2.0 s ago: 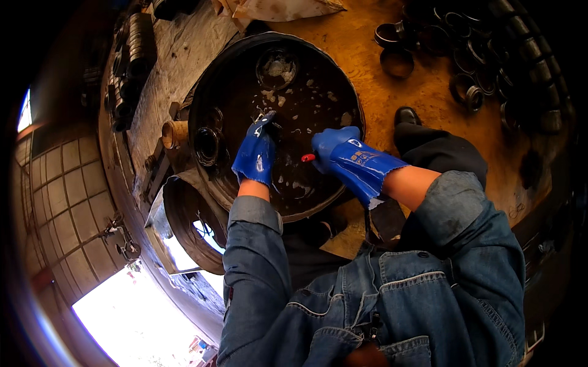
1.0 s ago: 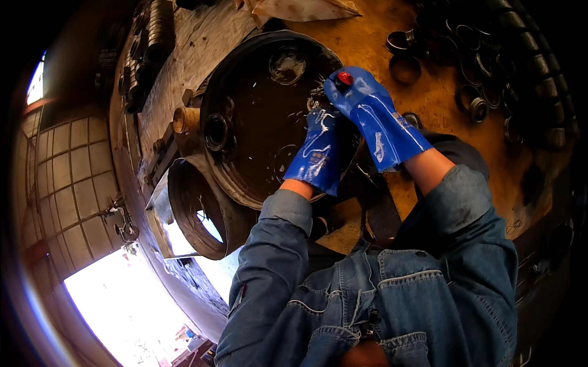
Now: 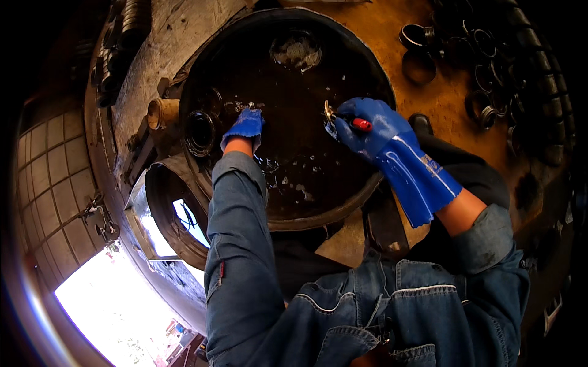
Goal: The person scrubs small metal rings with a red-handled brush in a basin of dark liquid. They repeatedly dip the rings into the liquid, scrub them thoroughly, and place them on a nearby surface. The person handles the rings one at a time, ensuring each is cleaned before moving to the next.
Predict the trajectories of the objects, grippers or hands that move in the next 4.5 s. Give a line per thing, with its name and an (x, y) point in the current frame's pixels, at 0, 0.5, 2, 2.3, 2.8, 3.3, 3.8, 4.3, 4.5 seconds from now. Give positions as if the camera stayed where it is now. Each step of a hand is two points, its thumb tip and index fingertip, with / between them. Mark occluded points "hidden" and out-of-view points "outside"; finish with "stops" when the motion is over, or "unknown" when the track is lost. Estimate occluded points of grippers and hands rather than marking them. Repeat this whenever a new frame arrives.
red-handled brush: (352, 122) (350, 117) (343, 114) (340, 107) (340, 108) (342, 113) (343, 125) (349, 130) (344, 127)
dark metal bearing ring: hidden hidden hidden (253, 155) (231, 180) (225, 172) stops
small metal bearing ring: (296, 51) (296, 51) (296, 51) (296, 51) (296, 51) (296, 51) (296, 51) (298, 45) (284, 47)
left hand: (260, 116)/(257, 112) (266, 126)/(267, 120) (270, 141)/(264, 121) (239, 152)/(227, 131) (224, 171)/(219, 160) (212, 162)/(207, 153) (305, 71)/(298, 37) (317, 64)/(309, 42) (285, 72)/(272, 55)
right hand: (342, 122)/(346, 113) (341, 120)/(347, 114) (340, 121)/(347, 118) (337, 118)/(346, 113) (337, 118)/(345, 111) (339, 121)/(346, 112) (345, 128)/(349, 117) (347, 135)/(349, 121) (342, 127)/(347, 117)

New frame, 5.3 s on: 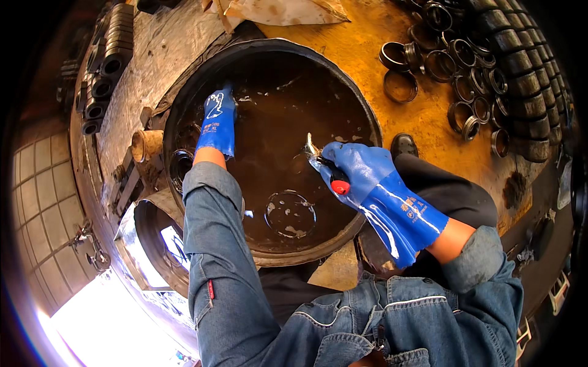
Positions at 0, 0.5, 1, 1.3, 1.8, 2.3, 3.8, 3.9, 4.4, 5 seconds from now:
red-handled brush: (333, 173) (325, 174) (326, 165) (345, 130) (345, 133) (345, 136) (337, 144) (341, 142) (337, 146) (325, 132)
left hand: (225, 94)/(229, 85) (222, 110)/(228, 93) (291, 106)/(284, 76) (297, 103)/(287, 76) (290, 108)/(297, 93) (295, 98)/(296, 90) (282, 97)/(281, 87) (283, 102)/(283, 90) (281, 93)/(282, 81) (267, 187)/(253, 171)
right hand: (332, 177)/(333, 162) (326, 170)/(329, 161) (325, 168)/(330, 158) (337, 135)/(344, 125) (340, 142)/(346, 132) (338, 143)/(345, 134) (332, 154)/(341, 145) (335, 152)/(345, 143) (334, 153)/(341, 146) (310, 147)/(319, 141)

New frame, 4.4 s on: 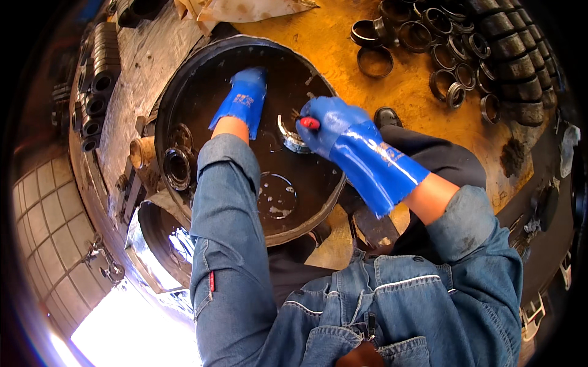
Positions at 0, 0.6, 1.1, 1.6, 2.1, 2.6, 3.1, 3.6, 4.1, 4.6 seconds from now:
red-handled brush: (305, 121) (294, 110) (295, 141) (287, 161) (288, 152) (286, 182) (279, 186) (275, 185) (281, 196) (277, 197)
large thin metal ring: (275, 195) (275, 195) (275, 195) (274, 192) (270, 207) (257, 212) (263, 216) (262, 222) (261, 223) (264, 240)
left hand: (261, 83)/(261, 71) (253, 170)/(240, 157) (269, 189)/(250, 178) (270, 181)/(260, 173) (265, 184)/(255, 176) (257, 189)/(246, 181) (263, 193)/(251, 184) (261, 189)/(246, 183) (256, 186)/(247, 185) (258, 196)/(256, 190)
right hand: (302, 127)/(311, 121) (280, 125)/(291, 119) (290, 159)/(302, 147) (279, 169)/(286, 156) (276, 158)/(294, 158) (282, 192)/(287, 182) (284, 188)/(275, 180) (263, 209)/(276, 202) (289, 197)/(282, 185) (272, 216)/(283, 207)

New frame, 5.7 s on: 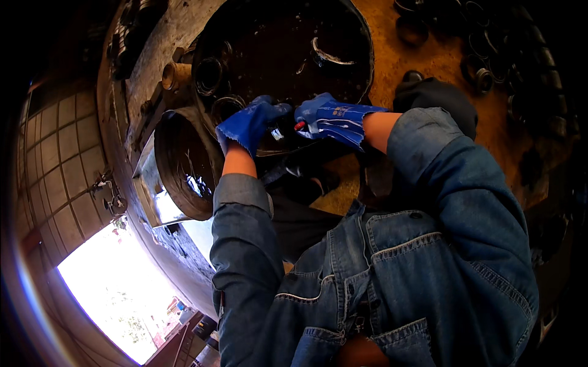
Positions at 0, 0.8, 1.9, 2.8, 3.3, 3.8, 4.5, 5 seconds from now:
red-handled brush: (300, 126) (298, 128) (293, 107) (300, 89) (284, 83) (282, 93) (301, 102) (299, 121)
large thin metal ring: (283, 127) (282, 129) (285, 126) (283, 109) (275, 119) (270, 120) (292, 117) (290, 118)
left hand: (283, 110)/(277, 109) (282, 112)/(278, 116) (288, 124)/(277, 124) (288, 118)/(277, 106) (281, 127)/(275, 116) (260, 128)/(254, 111) (291, 114)/(290, 109) (268, 107)/(272, 101)
right hand: (301, 131)/(307, 127) (302, 133)/(308, 127) (299, 123)/(309, 121) (303, 105)/(315, 100) (271, 99)/(280, 92) (280, 105)/(294, 104) (313, 110)/(321, 102) (293, 128)/(295, 123)

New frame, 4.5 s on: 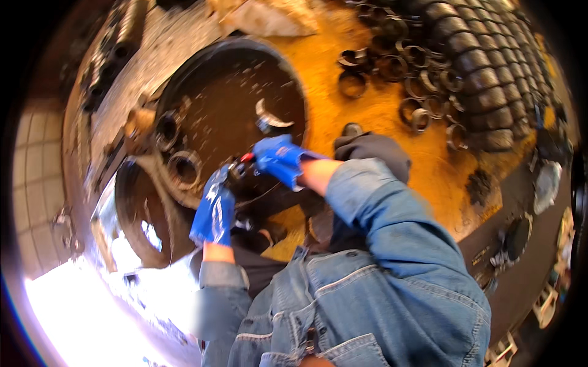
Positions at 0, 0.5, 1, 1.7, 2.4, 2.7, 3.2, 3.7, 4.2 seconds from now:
red-handled brush: (246, 161) (243, 180) (261, 127) (240, 134) (258, 122) (264, 122) (260, 120) (248, 106) (251, 103)
large thin metal ring: (239, 174) (237, 175) (230, 171) (228, 173) (223, 162) (225, 159) (236, 152) (224, 164) (243, 174)
left hand: (238, 172)/(237, 167) (217, 165)/(221, 159) (198, 167)/(213, 167) (204, 166)/(212, 159) (194, 174)/(203, 166) (204, 163)/(217, 157) (217, 149)/(227, 152) (211, 171)/(219, 171) (235, 187)/(237, 181)
right hand: (257, 168)/(263, 160) (238, 186)/(240, 181) (253, 120)/(253, 133) (242, 141)/(243, 144) (256, 140)/(254, 133) (249, 135)/(243, 136) (247, 132)/(249, 128) (249, 130)/(247, 109) (241, 106)/(250, 115)

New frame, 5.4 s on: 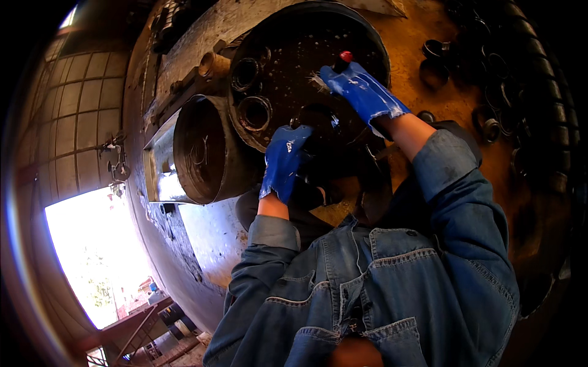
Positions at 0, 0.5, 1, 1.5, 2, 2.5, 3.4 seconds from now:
red-handled brush: (332, 71) (327, 69) (331, 74) (325, 78) (364, 57) (358, 48) (341, 46)
large thin metal ring: (316, 128) (316, 125) (307, 118) outside hidden hidden (449, 114)
left hand: (307, 135)/(311, 131) (302, 141)/(306, 128) (285, 127)/(282, 121) outside (295, 93)/(298, 92) (309, 126)/(309, 120) (332, 102)/(330, 100)
right hand: (323, 73)/(333, 84) (319, 71)/(324, 80) (325, 80)/(329, 84) (321, 92)/(329, 96) (356, 57)/(358, 64) (372, 60)/(371, 64) (342, 43)/(340, 40)

